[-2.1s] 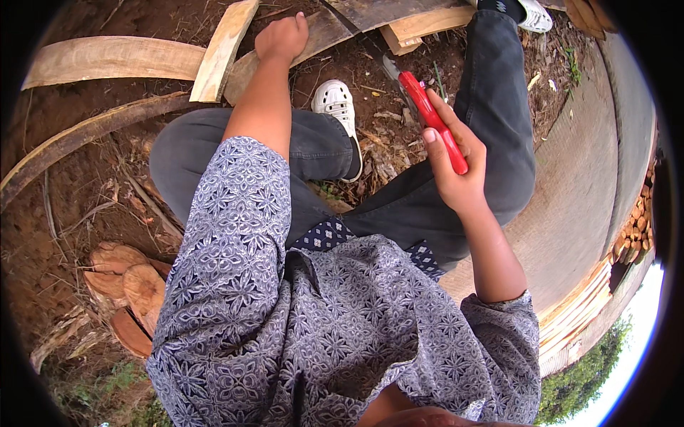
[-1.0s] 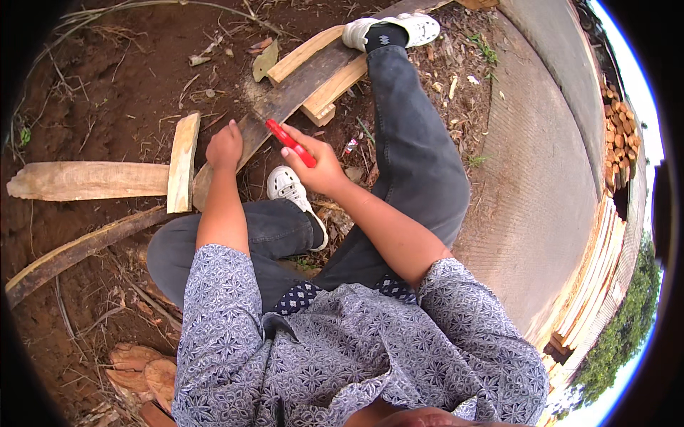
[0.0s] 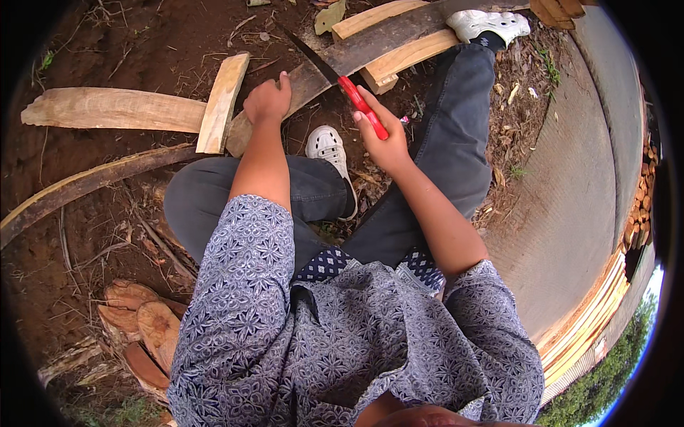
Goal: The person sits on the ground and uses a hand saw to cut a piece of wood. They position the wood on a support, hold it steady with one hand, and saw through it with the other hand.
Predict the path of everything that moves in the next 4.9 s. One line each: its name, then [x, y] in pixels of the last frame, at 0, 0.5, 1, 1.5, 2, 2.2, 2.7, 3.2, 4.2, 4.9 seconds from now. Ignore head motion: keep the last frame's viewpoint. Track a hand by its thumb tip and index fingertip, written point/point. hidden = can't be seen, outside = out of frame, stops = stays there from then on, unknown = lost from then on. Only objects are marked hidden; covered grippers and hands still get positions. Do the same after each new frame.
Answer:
hand saw with red handle: [346, 86] [345, 82] [358, 107] [354, 102] [373, 116] [370, 114] [360, 102] [351, 102] [343, 100] [357, 114]
left hand: [283, 74]/[273, 88] [284, 73]/[277, 87] [281, 73]/[273, 87] [283, 73]/[273, 85] [287, 78]/[278, 92] [286, 76]/[274, 92] [289, 62]/[275, 80] [283, 70]/[275, 89] stops
right hand: [356, 115]/[361, 90] [354, 110]/[359, 85] [367, 142]/[374, 111] [362, 133]/[369, 106] [384, 151]/[389, 125] [382, 151]/[386, 125] [369, 131]/[376, 106] [361, 131]/[368, 107] [352, 130]/[358, 101] [370, 149]/[375, 116]

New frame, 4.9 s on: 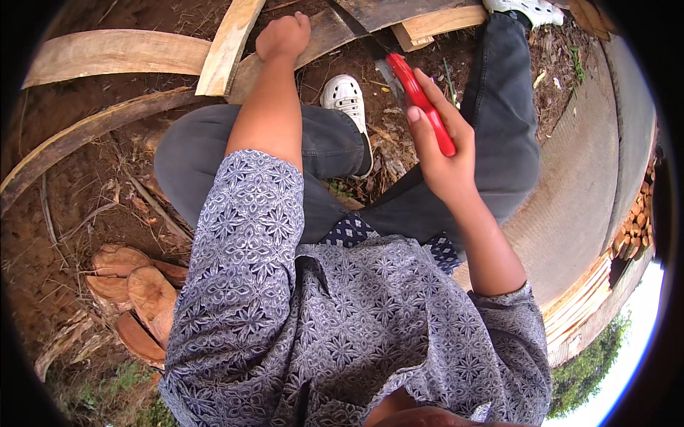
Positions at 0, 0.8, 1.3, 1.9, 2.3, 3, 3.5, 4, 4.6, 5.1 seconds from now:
hand saw with red handle: [399, 67] [417, 87] [390, 62] [381, 39] [424, 97] [419, 100] [437, 96] [374, 47] [371, 49] [375, 21]
right hand: [410, 108]/[416, 73] [428, 137]/[435, 96] [396, 106]/[405, 73] [385, 75]/[393, 48] [436, 152]/[444, 112] [428, 148]/[434, 112] [456, 146]/[464, 102] [377, 83]/[387, 51] [373, 86]/[387, 54] [382, 52]/[386, 26]

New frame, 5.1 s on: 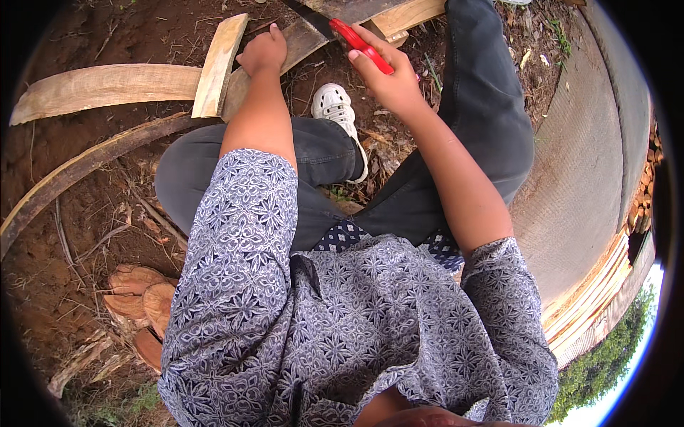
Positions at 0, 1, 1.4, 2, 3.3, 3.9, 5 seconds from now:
hand saw with red handle: [341, 30] [340, 40] [349, 55] [335, 44] [359, 74] [371, 75] [386, 90]
right hand: [351, 57]/[354, 32] [348, 69]/[354, 40] [360, 93]/[365, 58] [339, 73]/[346, 43] [368, 119]/[375, 80] [383, 122]/[391, 81] [396, 137]/[400, 98]

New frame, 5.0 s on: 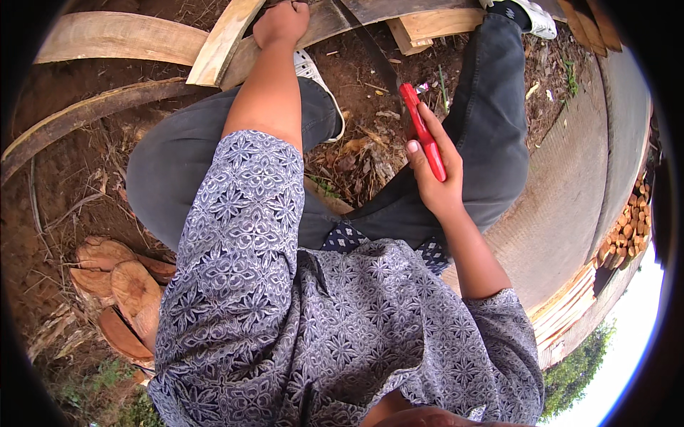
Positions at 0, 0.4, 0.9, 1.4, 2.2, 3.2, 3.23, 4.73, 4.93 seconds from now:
hand saw with red handle: [408, 95] [372, 22] [412, 91] [380, 36] [409, 66] [375, 47] [371, 45] [363, 39] [365, 40]
left hand: [299, 2]/[290, 9] [296, 7]/[290, 9] [299, 8]/[292, 9] [298, 6]/[292, 9] [302, 4]/[294, 8] outside/[292, 9] outside/[292, 9] [290, 40]/[285, 8] [290, 40]/[285, 7]
right hand: [409, 142]/[420, 106] [376, 50]/[380, 26] [418, 142]/[428, 103] [387, 71]/[394, 38] [415, 110]/[422, 78] [387, 81]/[390, 55] [386, 80]/[390, 54] [369, 69]/[375, 44] [373, 71]/[377, 46]

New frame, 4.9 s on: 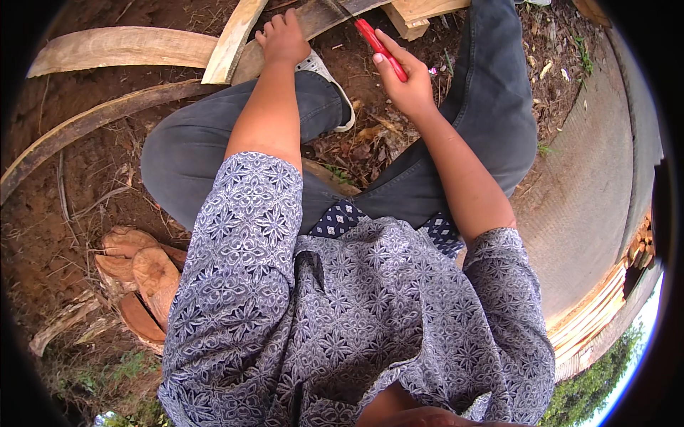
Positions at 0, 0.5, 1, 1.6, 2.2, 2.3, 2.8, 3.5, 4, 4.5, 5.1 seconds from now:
hand saw with red handle: [364, 30] [368, 31] [372, 30] [368, 30] [371, 32] [364, 25] [374, 28] [366, 19] [372, 26] [396, 56] [355, 41]
left hand: [300, 39]/[291, 9] [299, 38]/[290, 7] [298, 40]/[289, 9] [297, 40]/[287, 10] [298, 35]/[288, 9] [297, 33]/[288, 7] [298, 36]/[288, 9] [300, 34]/[290, 7] [300, 37]/[289, 7] [299, 34]/[289, 7] [314, 45]/[285, 15]
right hand: [375, 58]/[378, 34] [376, 58]/[379, 35] [380, 64]/[383, 38] [376, 59]/[381, 32] [381, 66]/[384, 38] [373, 56]/[378, 30] [380, 58]/[385, 30] [371, 43]/[375, 18] [383, 55]/[387, 28] [404, 90]/[408, 59] [362, 70]/[368, 41]

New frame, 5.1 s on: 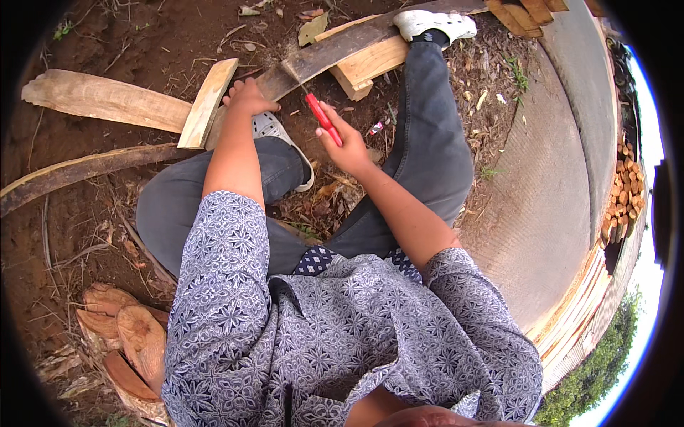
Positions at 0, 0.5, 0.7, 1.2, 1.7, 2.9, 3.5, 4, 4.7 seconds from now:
hand saw with red handle: [313, 104] [327, 98] [328, 112] [319, 97] [335, 97] [337, 94] [361, 112] [334, 105] [312, 100]
left hand: [276, 108]/[250, 78] [286, 112]/[264, 84] [285, 120]/[265, 91] [286, 116]/[265, 90] [278, 77]/[263, 84] [272, 82]/[268, 95] [272, 84]/[266, 95] [269, 81]/[265, 92] [268, 69]/[261, 85]
right hand: [320, 130]/[324, 102] [331, 124]/[339, 102] [332, 135]/[339, 115] [321, 128]/[330, 96] [340, 123]/[346, 99] [347, 123]/[353, 99] [377, 139]/[379, 113] [343, 133]/[347, 106] [328, 125]/[332, 100]

